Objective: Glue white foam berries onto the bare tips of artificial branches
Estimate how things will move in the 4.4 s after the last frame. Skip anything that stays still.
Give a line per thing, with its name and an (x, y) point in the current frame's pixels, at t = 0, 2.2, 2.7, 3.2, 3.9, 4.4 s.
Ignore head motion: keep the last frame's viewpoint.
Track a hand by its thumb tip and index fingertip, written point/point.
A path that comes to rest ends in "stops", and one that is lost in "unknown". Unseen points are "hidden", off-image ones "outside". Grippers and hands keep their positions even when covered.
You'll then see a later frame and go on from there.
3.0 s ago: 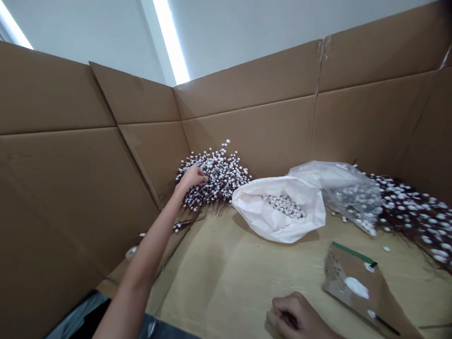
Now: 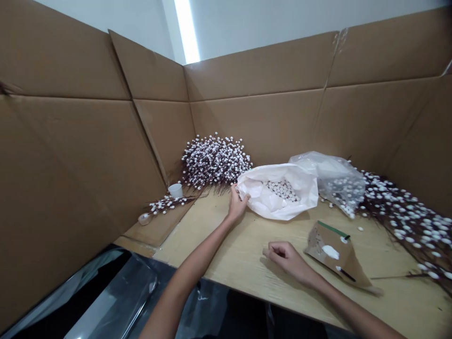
small white plastic cup: (175, 191) (175, 191) (172, 195) (187, 173) (345, 173) (352, 213)
right hand: (263, 249)/(279, 260) (197, 200)/(194, 202) (179, 196)/(176, 196) (195, 172)/(193, 174) (370, 172)/(360, 177) (387, 238)/(363, 238)

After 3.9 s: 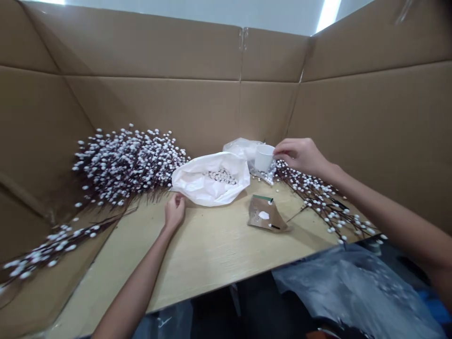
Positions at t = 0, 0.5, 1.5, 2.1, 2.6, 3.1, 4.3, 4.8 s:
small white plastic cup: (264, 157) (274, 187) (293, 169) (204, 228) (201, 242) (229, 232) (243, 228) (237, 222)
small bunch of white berry branches: (64, 239) (64, 239) (64, 239) (64, 239) (64, 239) (64, 239) hidden (63, 223)
left hand: (183, 200)/(184, 198) (185, 199)/(185, 198) (186, 199)/(186, 199) (183, 200)/(183, 194) (169, 201)/(173, 200) (116, 230)/(126, 222) unknown
right hand: (278, 153)/(273, 158) (293, 198)/(282, 204) (315, 168)/(309, 170) (230, 211)/(225, 217) (220, 236)/(215, 244) (246, 230)/(240, 231) (255, 229)/(248, 233) (247, 227)/(241, 230)

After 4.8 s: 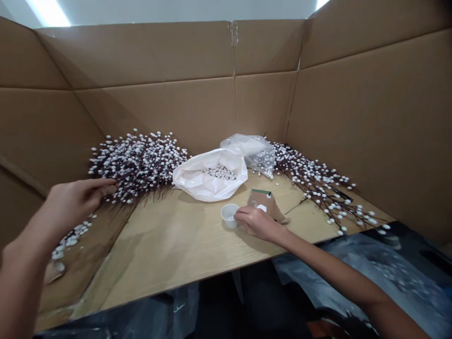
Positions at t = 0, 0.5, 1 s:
small white plastic cup: (230, 216) (228, 216) (222, 221)
small bunch of white berry branches: (79, 218) (134, 206) (169, 222)
left hand: (110, 186)/(117, 186) (171, 222)/(184, 215) (213, 253)/(217, 246)
right hand: (243, 221)/(237, 223) (241, 223)/(233, 220) (238, 165)/(231, 152)

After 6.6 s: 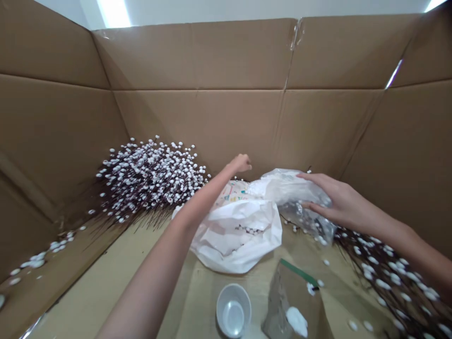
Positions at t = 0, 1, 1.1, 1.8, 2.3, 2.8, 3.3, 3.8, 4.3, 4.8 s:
clear plastic bag: (297, 201) (324, 214) (324, 214) (324, 214) (324, 214) (322, 205) (319, 202) (318, 202) (312, 199) (284, 187)
white foam berry: hidden hidden hidden hidden hidden hidden (323, 273) (329, 274) (311, 206) (312, 188)
left hand: (249, 171)/(250, 166) outside outside outside (317, 227)/(331, 228) (308, 212)/(303, 211) (298, 210)/(295, 210) (301, 207)/(300, 204) (303, 208)/(299, 206) (277, 191)/(279, 194)
right hand: (305, 201)/(296, 178) (382, 330)/(350, 298) (383, 332)/(349, 300) (367, 314)/(347, 307) (340, 267)/(326, 256) (335, 264)/(321, 257) (332, 280)/(316, 273) (333, 280)/(322, 275) (306, 209)/(306, 207) (290, 160)/(285, 157)

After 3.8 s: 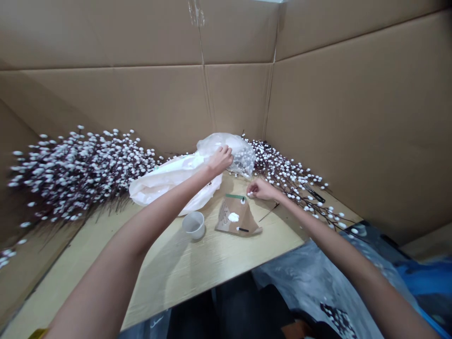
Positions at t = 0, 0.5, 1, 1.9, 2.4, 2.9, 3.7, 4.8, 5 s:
clear plastic bag: (230, 151) (224, 150) (211, 150) (213, 130) (214, 132) (218, 128) (225, 128) (226, 138) (230, 143)
white foam berry: (251, 194) (234, 157) (231, 145) (226, 119) (216, 130) hidden hidden hidden hidden
left hand: (227, 159)/(228, 159) (227, 159)/(226, 159) (208, 152)/(212, 155) (216, 96)/(219, 96) (213, 137)/(212, 123) (194, 125)/(199, 128) (196, 123)/(200, 122) (210, 145)/(213, 136) (210, 150)/(215, 140)
right hand: (253, 196)/(248, 196) (231, 160)/(232, 159) (215, 129)/(214, 128) (226, 122)/(225, 120) (212, 128)/(214, 129) (216, 121)/(214, 123) (232, 193)/(225, 197) (220, 133)/(221, 137) (222, 144)/(222, 150)

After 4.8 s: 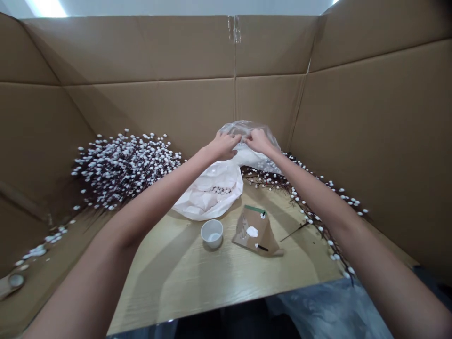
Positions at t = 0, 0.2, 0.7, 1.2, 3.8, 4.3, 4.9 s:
clear plastic bag: (250, 146) (253, 152) (248, 163) stops
white plastic bag of foam berries: (209, 191) (209, 191) (199, 189) (198, 188) (192, 203) stops
small cardboard tube: (11, 284) (11, 284) (11, 284) (11, 284) (12, 303) (19, 294) (132, 220)
left hand: (236, 153)/(239, 144) (236, 158)/(242, 149) (224, 202)/(220, 200) (222, 200)/(219, 200) (8, 305)/(16, 292) (6, 303)/(12, 283) (135, 225)/(135, 213)
right hand: (246, 141)/(247, 145) (249, 154)/(248, 159) (238, 202)/(229, 203) (236, 205)/(232, 204) outside (171, 328)/(177, 327) (169, 319)/(170, 330)

